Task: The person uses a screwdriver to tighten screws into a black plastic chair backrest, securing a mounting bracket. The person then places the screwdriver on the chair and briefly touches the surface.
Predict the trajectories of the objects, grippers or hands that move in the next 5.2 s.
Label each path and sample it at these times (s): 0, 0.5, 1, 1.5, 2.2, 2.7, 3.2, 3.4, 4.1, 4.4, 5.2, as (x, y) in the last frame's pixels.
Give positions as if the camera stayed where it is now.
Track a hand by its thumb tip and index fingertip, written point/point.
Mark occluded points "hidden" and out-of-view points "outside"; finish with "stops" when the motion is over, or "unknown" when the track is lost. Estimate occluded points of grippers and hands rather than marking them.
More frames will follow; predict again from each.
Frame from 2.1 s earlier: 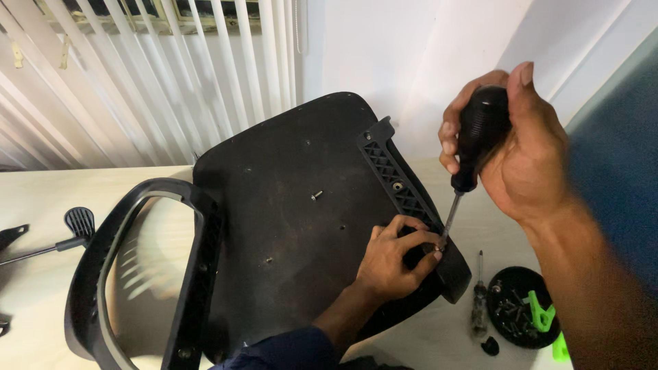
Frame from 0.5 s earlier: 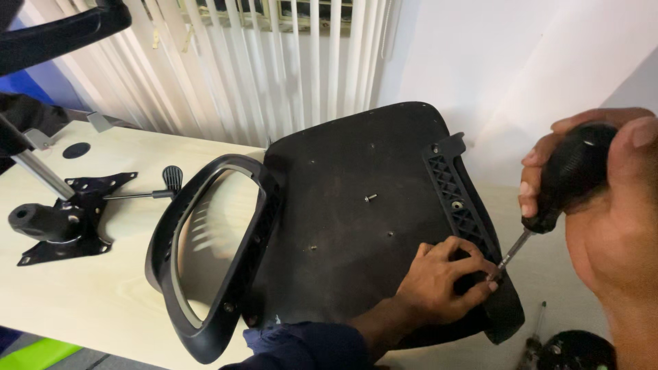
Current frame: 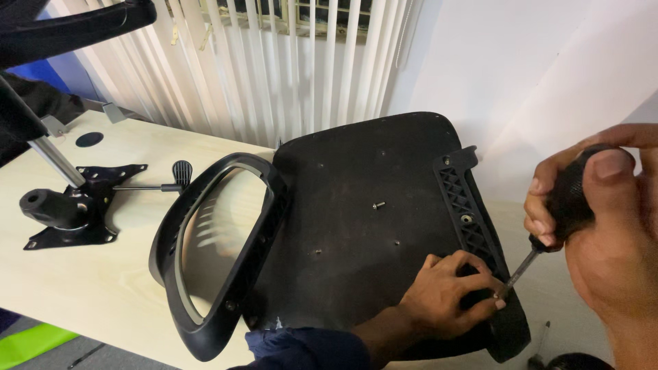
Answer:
black-handled screwdriver: (553, 228) (551, 228) (539, 221) (565, 228) (555, 214) (530, 233) (529, 228) (527, 214) (507, 192) (509, 207) (541, 202)
left hand: (501, 312)/(500, 301) (495, 311)/(499, 297) (494, 309)/(498, 292) (497, 312)/(499, 300) (499, 289)/(506, 277) (497, 308)/(498, 296) (497, 310)/(500, 292) (499, 306)/(496, 291) (492, 304)/(489, 297) (496, 300)/(487, 293) (505, 306)/(502, 294)
right hand: (597, 168)/(579, 151) (629, 141)/(563, 168) (629, 142)/(553, 159) (625, 167)/(592, 165) (573, 154)/(531, 166) (578, 168)/(527, 180) (551, 163)/(553, 144) (574, 150)/(523, 168) (527, 138)/(478, 169) (540, 148)/(504, 163) (595, 149)/(530, 156)

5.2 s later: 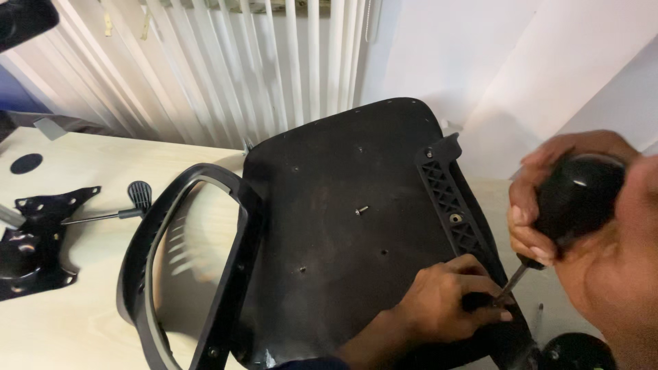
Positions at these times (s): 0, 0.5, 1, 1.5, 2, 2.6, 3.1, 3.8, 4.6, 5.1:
black-handled screwdriver: (555, 228) (571, 259) (573, 266) (579, 275) (582, 273) (577, 268) (572, 277) (565, 279) (554, 256) (574, 249)
small metal screw: (497, 302) (506, 308) (510, 309) (506, 310) (506, 311) (509, 305) (509, 309) (513, 314) (507, 307) (508, 308)
left hand: (509, 323)/(504, 306) (524, 323)/(500, 291) (530, 331)/(508, 304) (525, 330)/(500, 299) (523, 325)/(496, 297) (525, 329)/(504, 297) (521, 324)/(508, 300) (522, 334)/(513, 304) (524, 322)/(493, 303) (523, 323)/(496, 302)
right hand: (626, 164)/(537, 167) (626, 185)/(540, 177) (630, 190)/(527, 200) (656, 175)/(553, 198) outside/(567, 189) outside/(584, 149) (644, 188)/(553, 162) (583, 200)/(572, 172) (653, 156)/(509, 187) outside/(549, 161)

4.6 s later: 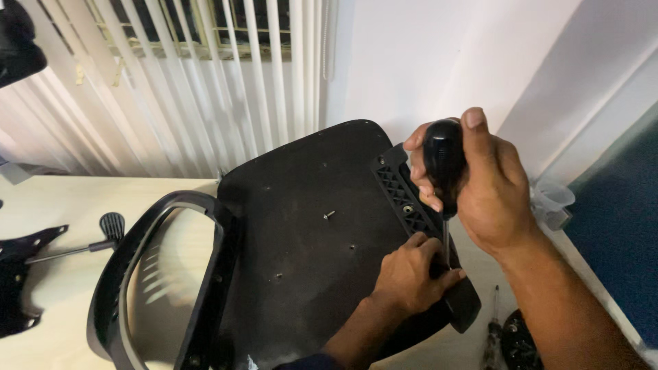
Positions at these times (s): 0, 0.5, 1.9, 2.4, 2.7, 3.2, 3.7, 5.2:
black-handled screwdriver: (445, 190) (456, 183) (502, 175) (505, 254) (482, 267) (507, 260) (586, 366) (401, 92)
black lattice mounting bracket: (417, 225) (417, 225) (417, 225) (417, 225) (417, 225) (417, 225) (431, 229) (408, 225)
small metal screw: (449, 269) (451, 270) (455, 266) (451, 256) (445, 250) (482, 243) hidden hidden
left hand: (463, 278)/(440, 268) (463, 279)/(442, 268) (458, 272)/(439, 264) (446, 247)/(439, 248) (443, 239)/(441, 245) (478, 239)/(466, 240) (442, 211)/(436, 220) (375, 181)/(361, 173)
right hand: (476, 112)/(415, 151) (490, 116)/(434, 129) (561, 77)/(518, 104) (462, 258)/(463, 237) (444, 261)/(450, 250) (480, 255)/(482, 242) (527, 334)/(526, 327) (408, 29)/(408, 58)

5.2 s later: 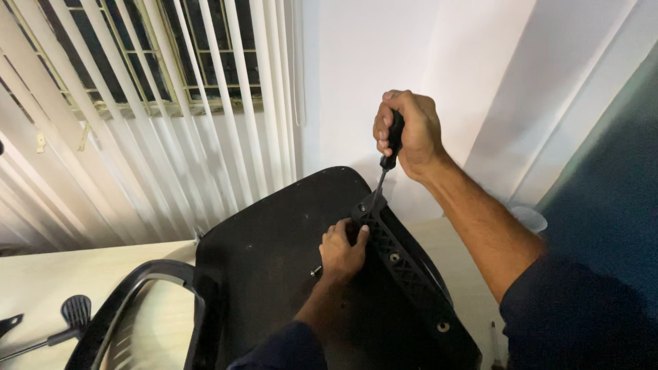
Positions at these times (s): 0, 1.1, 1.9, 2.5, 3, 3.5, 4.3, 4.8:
black-handled screwdriver: (390, 152) (362, 146) (347, 144) (349, 148) (342, 139) (343, 144) (350, 144) (344, 144)
small metal screw: (363, 209) (363, 203) (362, 201) (364, 198) (364, 203) (364, 205) (365, 206) (357, 191)
left hand: (367, 230)/(350, 221) (365, 207)/(363, 199) (362, 205)/(361, 196) (358, 206)/(360, 198) (360, 206)/(361, 199) (361, 205)/(359, 198) (362, 210)/(357, 194) (384, 212)/(356, 191)
right hand: (390, 93)/(393, 120) (347, 99)/(360, 113) (332, 90)/(327, 120) (323, 107)/(347, 125) (314, 106)/(313, 119) (311, 104)/(323, 118) (319, 101)/(340, 116) (322, 93)/(331, 122)

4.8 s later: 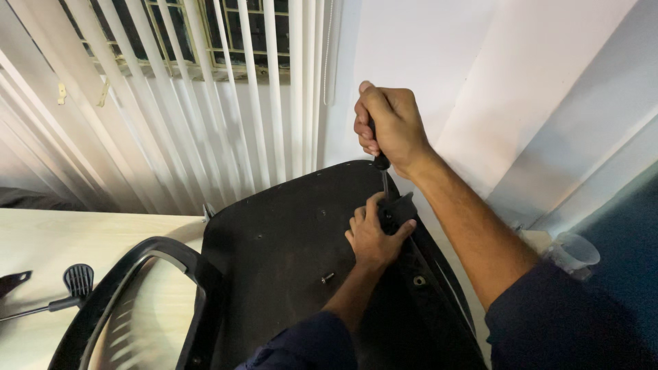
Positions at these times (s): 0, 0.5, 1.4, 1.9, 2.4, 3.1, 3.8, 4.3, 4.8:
black-handled screwdriver: (379, 154) (379, 154) (378, 149) (367, 165) (383, 150) (383, 160) (373, 149) (355, 153) (379, 158)
left hand: (412, 230)/(381, 199) (393, 227)/(384, 208) (393, 225)/(385, 209) (396, 225)/(385, 215) (394, 224)/(385, 210) (395, 225)/(387, 208) (392, 222)/(384, 206) stops
right hand: (360, 85)/(367, 124) (356, 90)/(362, 109) (347, 92)/(354, 107) (337, 101)/(355, 144) (362, 94)/(377, 92) (356, 110)/(359, 123) (346, 101)/(352, 106) (319, 112)/(324, 123) (352, 138)/(393, 130)

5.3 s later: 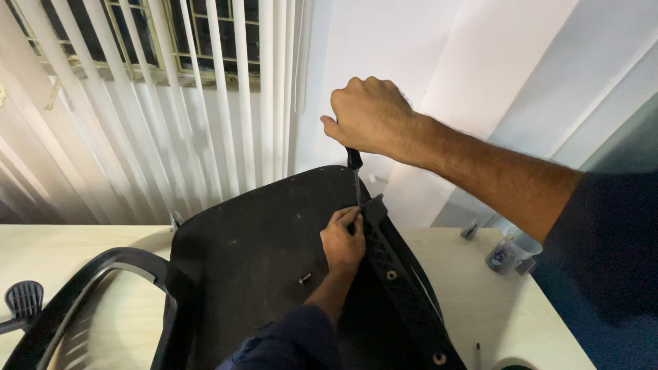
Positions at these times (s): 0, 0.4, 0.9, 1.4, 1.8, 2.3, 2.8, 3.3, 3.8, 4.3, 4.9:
black-handled screwdriver: (354, 157) (362, 153) (364, 155) (359, 161) (363, 161) (357, 168) (365, 158) (367, 156) (350, 158) (374, 269) (283, 352)
small metal screw: (360, 212) (361, 209) (363, 207) (362, 210) (361, 210) (362, 212) (361, 214) (362, 211) (333, 244) (300, 282) (300, 282)
left hand: (359, 215)/(359, 207) (361, 215)/(360, 206) (364, 214)/(362, 206) (365, 215)/(361, 211) (365, 214)/(361, 208) (363, 214)/(361, 215) (359, 212)/(359, 212) (366, 212)/(359, 213) (369, 213)/(359, 213) (296, 313)/(296, 305) (214, 362)/(214, 354)
right hand: (328, 125)/(358, 130) (341, 127)/(365, 123) (363, 150)/(362, 138) (348, 166)/(345, 152) (351, 158)/(361, 151) (358, 174)/(349, 167) (339, 117)/(359, 117) (354, 151)/(364, 140) (335, 155)/(334, 131) (384, 271)/(387, 249) (301, 367)/(296, 344)

